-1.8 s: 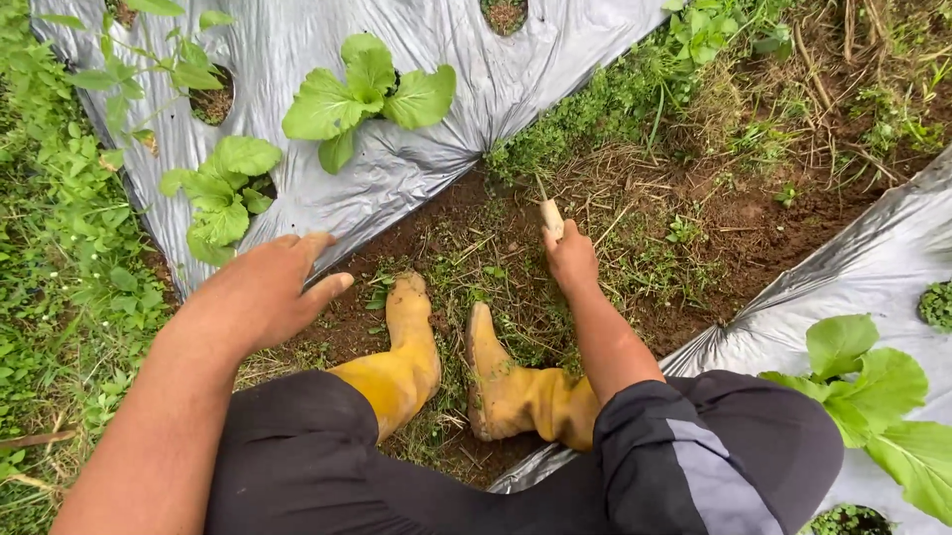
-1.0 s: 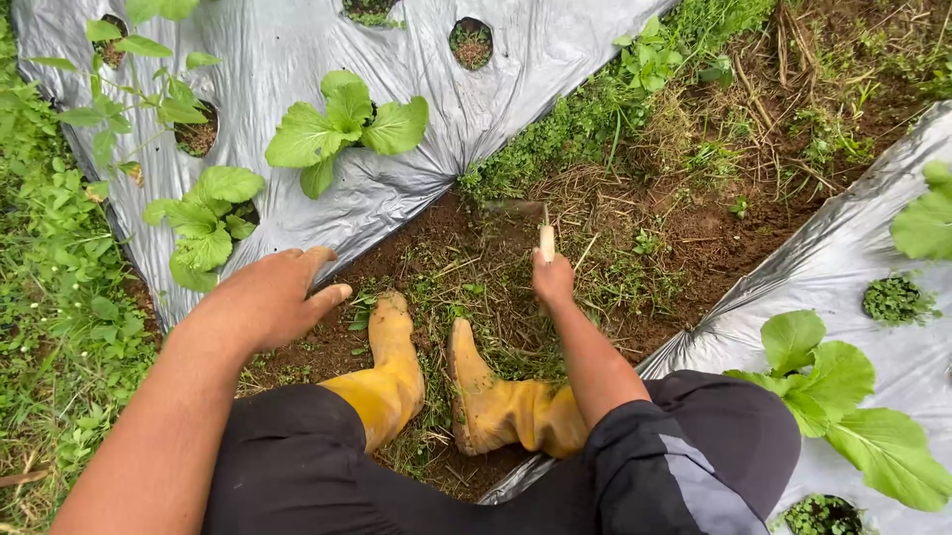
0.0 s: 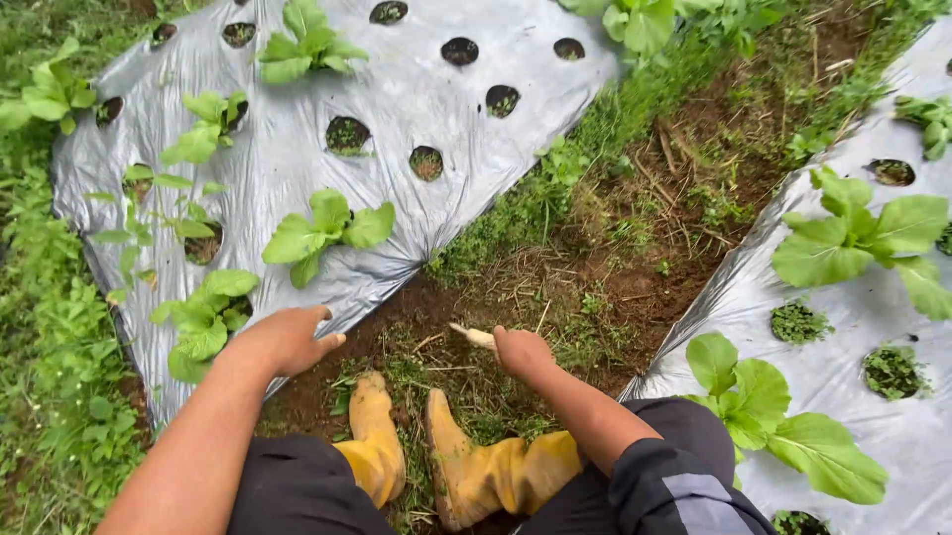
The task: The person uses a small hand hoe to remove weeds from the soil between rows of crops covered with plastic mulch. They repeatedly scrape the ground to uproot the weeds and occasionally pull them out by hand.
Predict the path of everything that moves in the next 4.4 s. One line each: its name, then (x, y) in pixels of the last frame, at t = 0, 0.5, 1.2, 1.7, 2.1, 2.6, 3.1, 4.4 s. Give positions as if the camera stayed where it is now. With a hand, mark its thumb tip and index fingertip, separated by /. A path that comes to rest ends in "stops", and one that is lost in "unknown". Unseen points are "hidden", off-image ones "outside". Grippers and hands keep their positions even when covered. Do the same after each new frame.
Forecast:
small hand hoe with wooden handle: (478, 337) (573, 296) (548, 289) (544, 301) (491, 271) (505, 265) (504, 261) (464, 277)
left hand: (340, 337)/(326, 321) (519, 284)/(514, 254) (462, 258)/(445, 258) (433, 282)/(434, 258) (396, 287)/(419, 266) (396, 290)/(404, 263) (397, 285)/(406, 254) (403, 285)/(408, 251)
right hand: (495, 356)/(505, 348) (566, 343)/(565, 331) (529, 312)/(535, 318) (540, 302)/(525, 313) (486, 273)/(474, 280) (495, 269)/(488, 275) (492, 270)/(487, 278) (455, 278)/(446, 284)

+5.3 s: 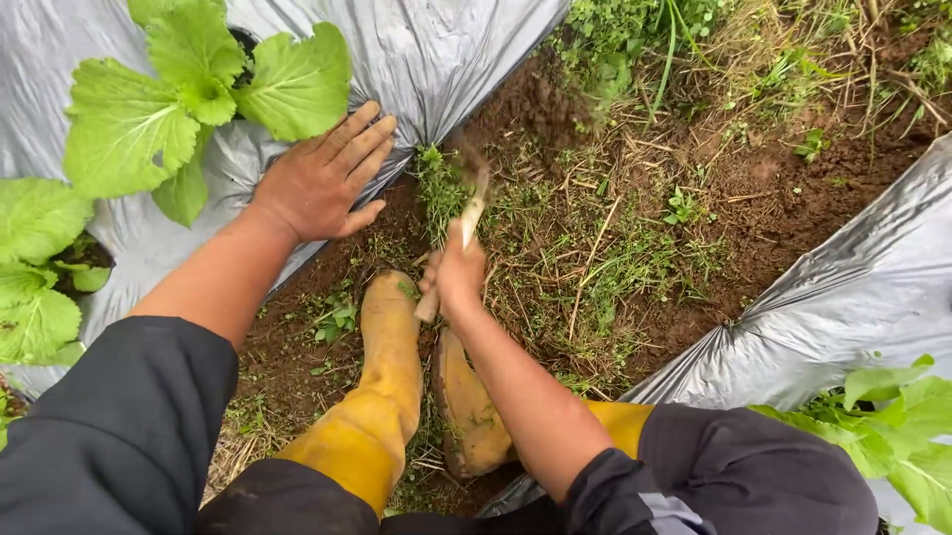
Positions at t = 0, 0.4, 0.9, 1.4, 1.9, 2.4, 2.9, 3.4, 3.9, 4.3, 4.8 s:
small hand hoe with wooden handle: (473, 211) (477, 235) (498, 253) (523, 218) (530, 241) (515, 225) (644, 173) (578, 244) (634, 67) (621, 59) (552, 132)
left hand: (387, 204)/(393, 138) (385, 199)/(392, 136) (400, 218)/(421, 159) (395, 214)/(423, 168) (389, 214)/(413, 169) (387, 208)/(413, 165) (393, 209)/(417, 167) stops
right hand: (461, 221)/(449, 231) (460, 247)/(454, 255) (486, 282)/(492, 285) (508, 234)/(504, 241) (512, 254)/(514, 259) (493, 236)/(492, 244) (605, 186)/(599, 198) (581, 269)/(588, 275) (616, 66)/(591, 82) (600, 68)/(578, 85) (537, 133)/(522, 152)

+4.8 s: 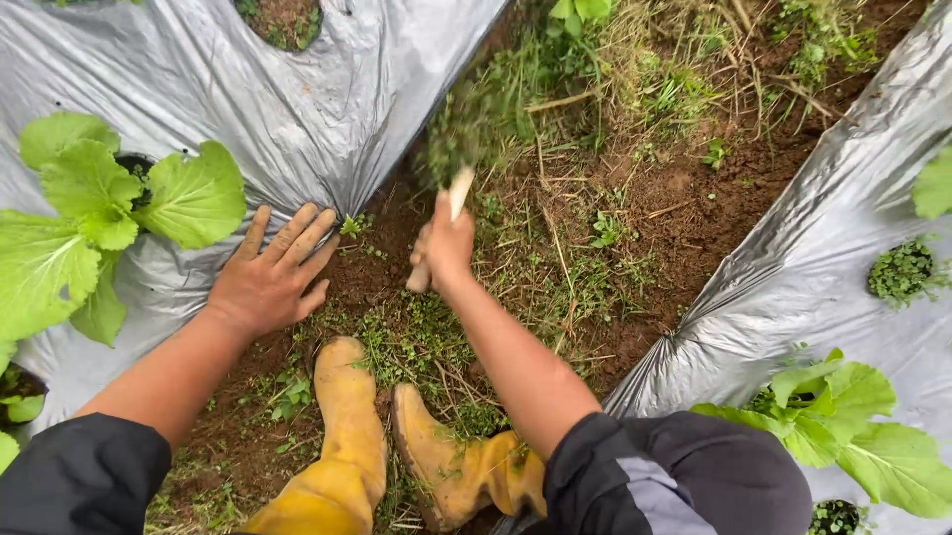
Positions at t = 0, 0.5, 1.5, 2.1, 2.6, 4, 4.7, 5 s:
small hand hoe with wooden handle: (461, 183) (508, 165) (544, 164) (566, 206) (479, 284) (498, 302) (513, 325) (659, 229)
right hand: (447, 186)/(437, 204) (489, 170)/(479, 184) (514, 170)/(510, 177) (537, 213)/(534, 223) (471, 304)/(479, 305) (498, 325)/(505, 328) (508, 344)/(516, 351) (622, 249)/(627, 256)

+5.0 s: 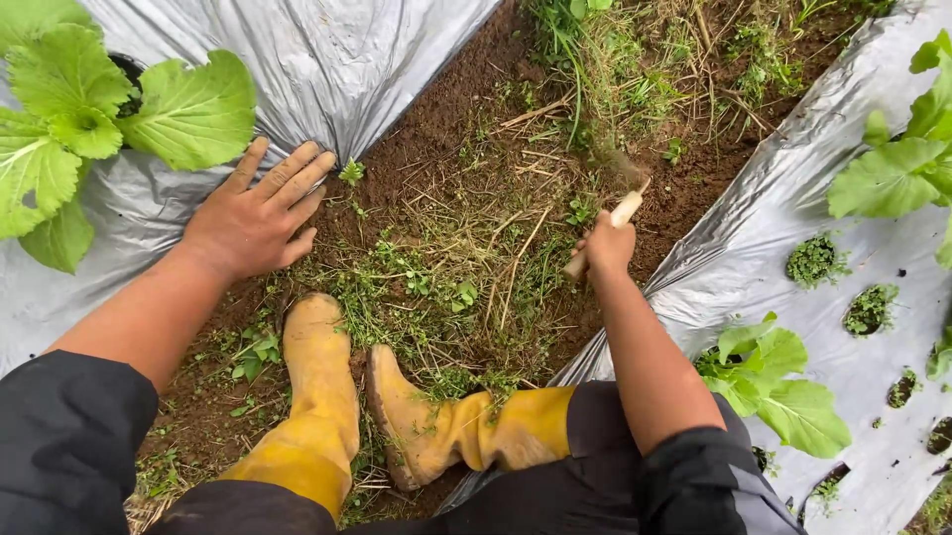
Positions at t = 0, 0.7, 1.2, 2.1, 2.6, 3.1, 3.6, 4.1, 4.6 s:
small hand hoe with wooden handle: (628, 205) (630, 278) (557, 280) (586, 302) (551, 306) (572, 309) (566, 298) (556, 254) (484, 260)
left hand: (312, 234)/(321, 191) (305, 229)/(314, 186) (304, 226)/(314, 182) (309, 219)/(317, 177) stops
right hand: (594, 221)/(596, 229) (601, 277)/(601, 287) (538, 292)/(530, 293) (565, 299)/(564, 308) (524, 311)/(532, 312) (556, 309)/(552, 323) (541, 307)/(551, 308) (540, 254)/(530, 258) (483, 272)/(470, 290)

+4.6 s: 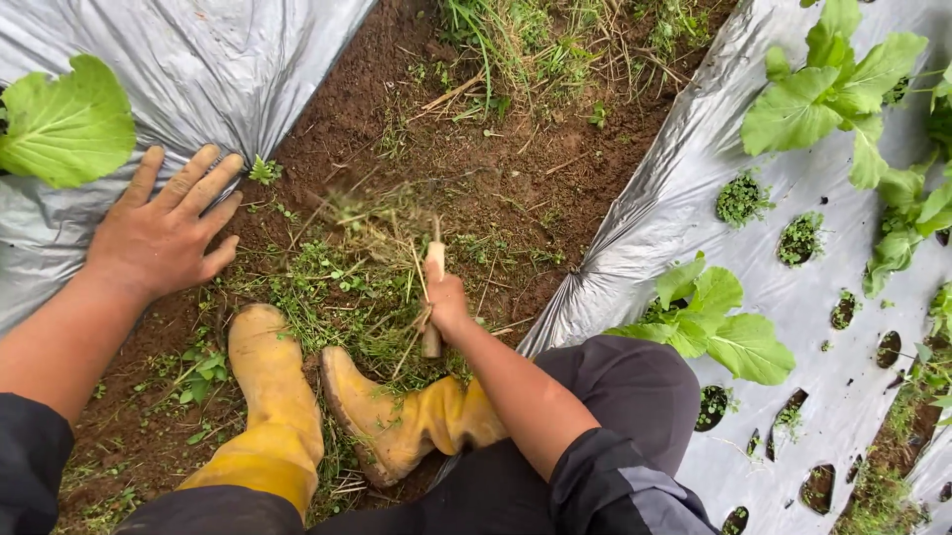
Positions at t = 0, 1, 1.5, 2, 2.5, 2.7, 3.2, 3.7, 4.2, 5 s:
small hand hoe with wooden handle: (436, 254) (520, 373) (555, 338) (565, 313) (574, 294) (572, 289) (585, 282) (600, 285) (593, 271) (500, 349)
left hand: (238, 234)/(240, 193) (395, 354)/(379, 294) (480, 289)/(470, 263) (480, 276)/(457, 248) (483, 273)/(455, 241) (481, 271)/(453, 239) (476, 272)/(438, 255) (464, 268)/(393, 293) (425, 305)/(389, 232) (431, 286)/(427, 262)
right hand: (437, 266)/(427, 286) (537, 403)/(554, 406) (557, 383)/(585, 391) (561, 362)/(580, 368) (569, 351)/(573, 349) (571, 347)/(570, 343) (581, 342)/(578, 341) (590, 342)/(587, 341) (583, 329)/(584, 337) (522, 404)/(522, 405)

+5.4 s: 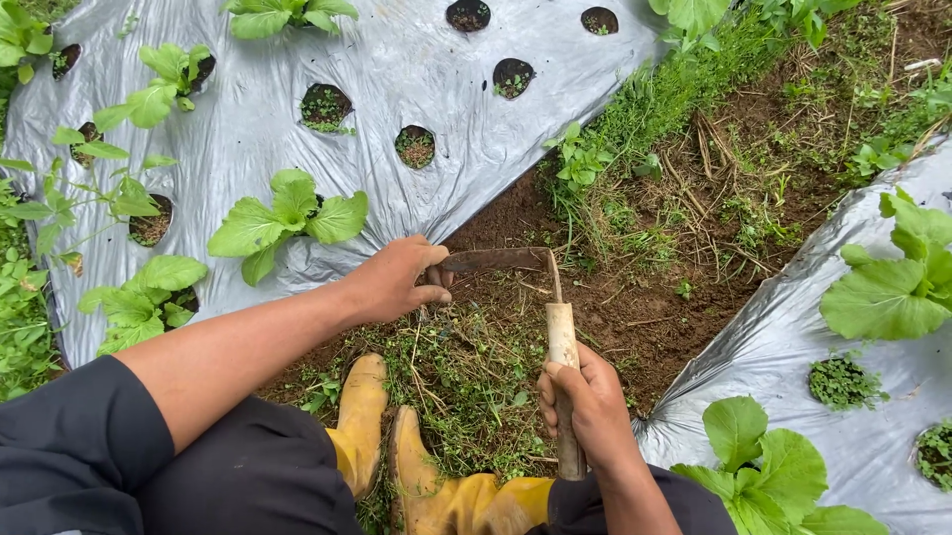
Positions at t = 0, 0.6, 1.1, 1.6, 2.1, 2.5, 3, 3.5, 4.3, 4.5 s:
small hand hoe with wooden handle: (559, 317) (557, 319) (556, 318) (554, 318) (552, 319) (554, 316) (599, 307) (562, 299) (539, 268) (509, 307)
left hand: (449, 299)/(445, 291) (445, 297)/(441, 292) (452, 285)/(428, 289) (450, 292)/(430, 287) (453, 281)/(420, 290) (454, 292)/(436, 284) (469, 208)/(469, 170) (463, 216)/(466, 171) stops
right hand: (547, 363)/(544, 372) (545, 361)/(542, 371) (544, 360)/(544, 370) (543, 359)/(543, 374) (541, 360)/(541, 372) (539, 356)/(538, 368) (578, 328)/(578, 334) (550, 323)/(552, 333) (528, 277)/(521, 287) (496, 321)/(494, 333)

